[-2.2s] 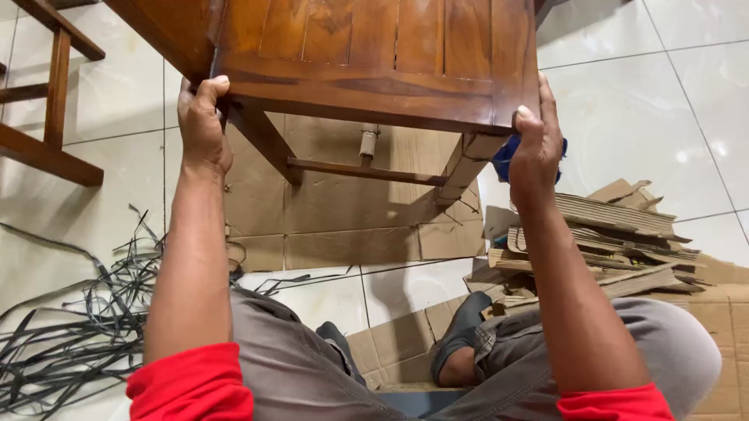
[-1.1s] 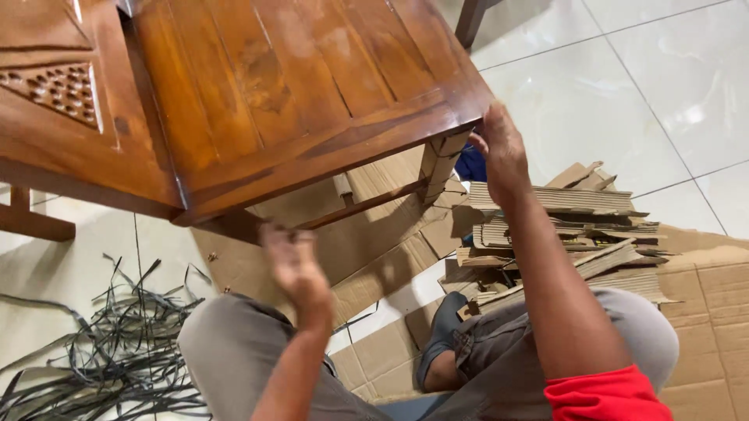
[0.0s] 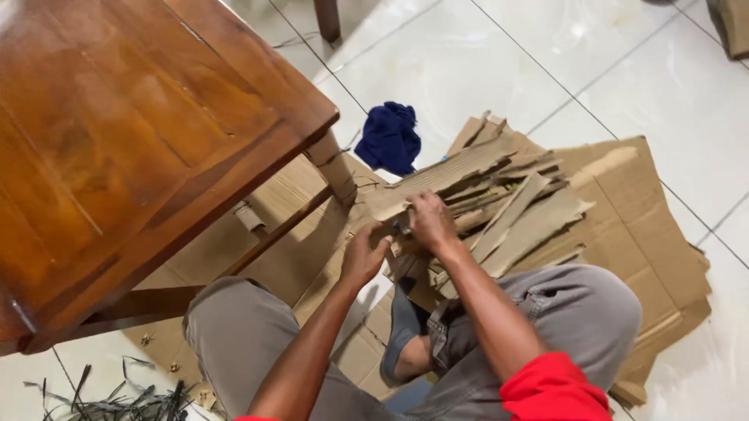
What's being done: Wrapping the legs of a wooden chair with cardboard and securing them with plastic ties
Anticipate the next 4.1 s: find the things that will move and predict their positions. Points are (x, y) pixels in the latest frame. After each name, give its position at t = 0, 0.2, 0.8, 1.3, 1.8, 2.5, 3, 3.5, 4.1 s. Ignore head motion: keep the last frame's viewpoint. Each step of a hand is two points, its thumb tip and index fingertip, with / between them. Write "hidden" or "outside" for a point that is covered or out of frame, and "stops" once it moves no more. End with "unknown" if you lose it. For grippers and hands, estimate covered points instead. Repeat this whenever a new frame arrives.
wide corrugated cardboard piece: (439, 179) (455, 185) (444, 190) (414, 206) (488, 200) (463, 195) stops
narrow cardboard strip: (501, 225) (501, 225) (501, 225) (501, 225) (501, 225) (542, 218) (398, 203) (341, 245) (280, 291)
left hand: (389, 241)/(382, 229) (384, 237)/(374, 229) (361, 250)/(366, 243) (361, 271)/(365, 260) (412, 265)/(414, 250) (411, 262)/(409, 252) (385, 250)/(383, 240) (328, 263)/(331, 255) (281, 288)/(283, 277)
right hand: (411, 212)/(407, 202) (406, 225)/(403, 220) (396, 235)/(393, 224) (410, 218)/(406, 224) (468, 216)/(482, 222) (506, 240)/(520, 235) (416, 238)/(414, 227) (339, 285)/(332, 279) (307, 285)/(298, 280)

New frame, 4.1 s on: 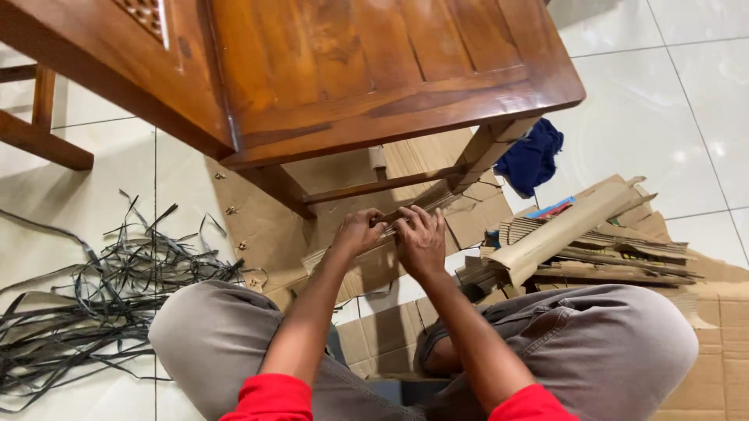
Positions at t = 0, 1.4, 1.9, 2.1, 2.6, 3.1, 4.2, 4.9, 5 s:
narrow cardboard strip: (386, 227) (381, 190) (383, 189) (385, 189) (386, 189) (389, 194) (389, 196) (389, 193) (383, 191)
left hand: (379, 225)/(382, 217) (355, 198)/(355, 192) (357, 199)/(363, 187) (364, 205)/(359, 180) (353, 205)/(356, 181) (351, 208)/(357, 183) (368, 205)/(356, 199) (322, 227)/(319, 212) (307, 240)/(304, 227)
right hand: (400, 235)/(396, 226) (405, 186)/(406, 177) (406, 187)/(402, 181) (409, 189)/(402, 179) (407, 186)/(399, 173) (420, 193)/(416, 177) (403, 201)/(415, 187) (378, 206)/(378, 174) (351, 207)/(351, 183)

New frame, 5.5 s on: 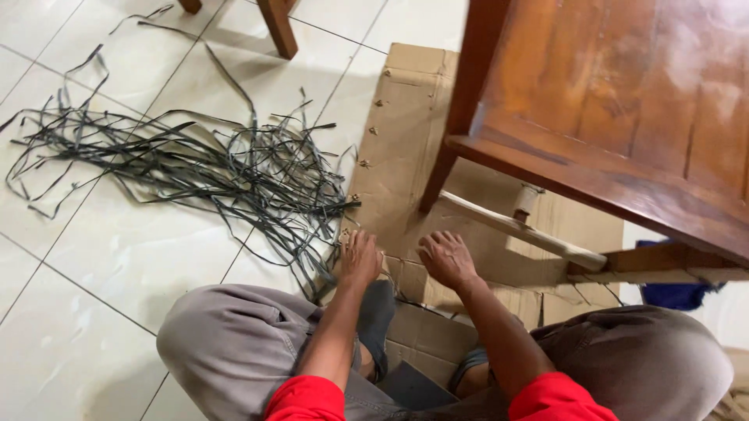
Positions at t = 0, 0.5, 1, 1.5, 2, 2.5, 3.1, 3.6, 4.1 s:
black plastic tie: hidden (329, 217) (332, 217) (401, 237) (450, 253) (510, 279) (545, 293) (568, 289) (569, 268)
left hand: (378, 253)/(374, 240) (342, 231)/(334, 215) (334, 220)/(328, 209) (394, 241)/(401, 233) (438, 266)/(445, 265) (475, 283)/(481, 281) (516, 300)/(528, 293) (551, 264)/(580, 245) (564, 250)/(561, 249)
right hand: (421, 254)/(423, 245) (400, 271)/(400, 253) (408, 275)/(406, 258) (416, 221)/(413, 229) (452, 227)/(449, 227) (543, 255)/(530, 251) (561, 296)/(560, 302) (568, 289)/(563, 292) (570, 274)/(558, 273)

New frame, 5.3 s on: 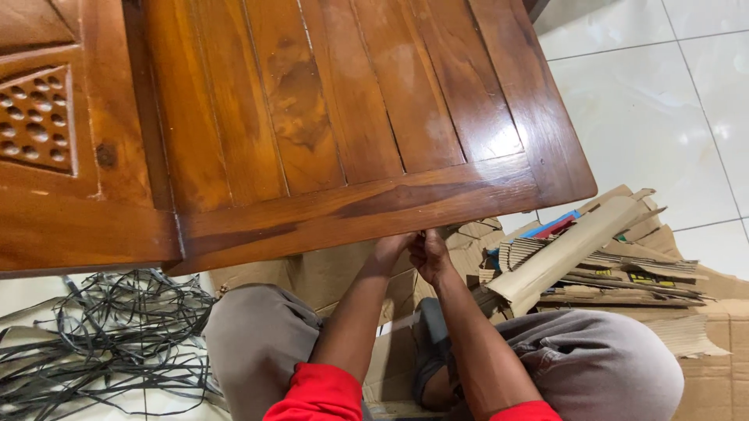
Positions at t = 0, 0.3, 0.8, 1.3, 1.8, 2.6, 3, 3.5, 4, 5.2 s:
black plastic tie: (419, 235) (419, 237) (411, 221) (413, 225) (418, 220) (422, 221) (432, 228) (443, 236) (413, 238) (422, 225)
left hand: (415, 214)/(410, 205) (418, 208)/(413, 202) (411, 209)/(406, 204) (412, 216)/(417, 213) (412, 217)/(416, 211) (415, 221)/(416, 218) (422, 222)/(415, 217) (418, 226)/(412, 213) (413, 231)/(409, 218) (425, 218)/(421, 214)
right hand: (422, 221)/(422, 237) (424, 218)/(425, 240) (414, 225)/(425, 232) (415, 237)/(417, 233) (423, 217)/(427, 222) (450, 201)/(445, 211) (444, 199)/(434, 209) (459, 232)/(445, 239) (420, 236)/(417, 224) (425, 239)/(424, 240)

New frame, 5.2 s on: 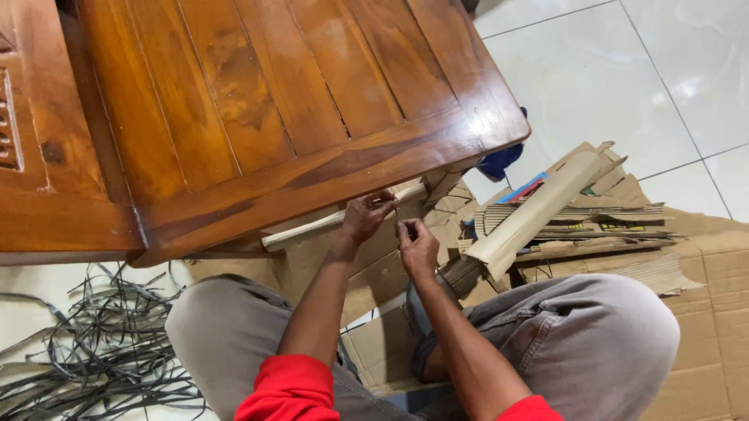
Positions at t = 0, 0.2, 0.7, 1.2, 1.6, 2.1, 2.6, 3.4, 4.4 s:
left hand: (396, 204)/(393, 201) (398, 210)/(401, 205) (402, 214)/(406, 208) (398, 212)/(402, 207) (400, 207)/(401, 203) (402, 204)/(399, 198) (372, 198)/(380, 188) (373, 198)/(379, 191) (401, 206)/(394, 205)
right hand: (400, 225)/(399, 226) (398, 226)/(401, 227) (398, 220)/(402, 221) (409, 210)/(417, 210) (406, 208)/(402, 209) (408, 204)/(402, 206) (408, 216)/(407, 215) (405, 223)/(398, 215) (394, 203)/(395, 202)

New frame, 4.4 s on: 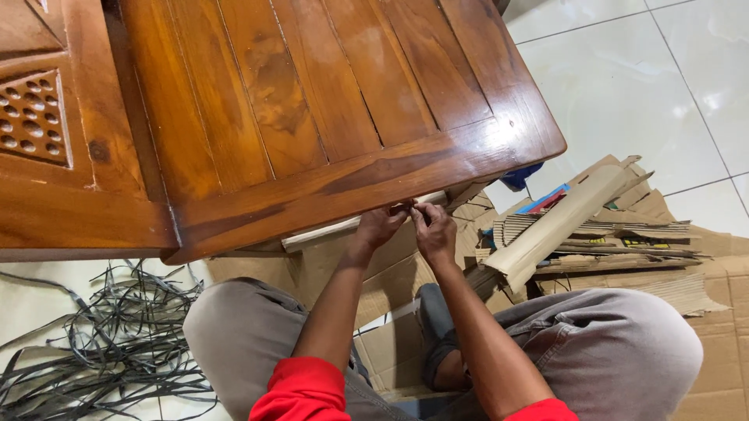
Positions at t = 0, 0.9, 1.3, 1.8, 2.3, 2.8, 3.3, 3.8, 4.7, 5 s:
left hand: (419, 213)/(411, 211) (411, 213)/(402, 209) (421, 207)/(399, 220) (415, 209)/(402, 214) (409, 208)/(404, 203) (413, 214)/(400, 206) (396, 211)/(409, 202) (398, 208)/(407, 201) (394, 214)/(391, 208) (396, 222)/(396, 209)
right hand: (413, 210)/(414, 209) (416, 208)/(420, 206) (415, 209)/(417, 206) (416, 211)/(416, 207) (413, 212)/(412, 208) (413, 212)/(414, 208) (417, 216)/(417, 214) (419, 230)/(419, 235) (397, 271)/(397, 268) (388, 281)/(390, 276)

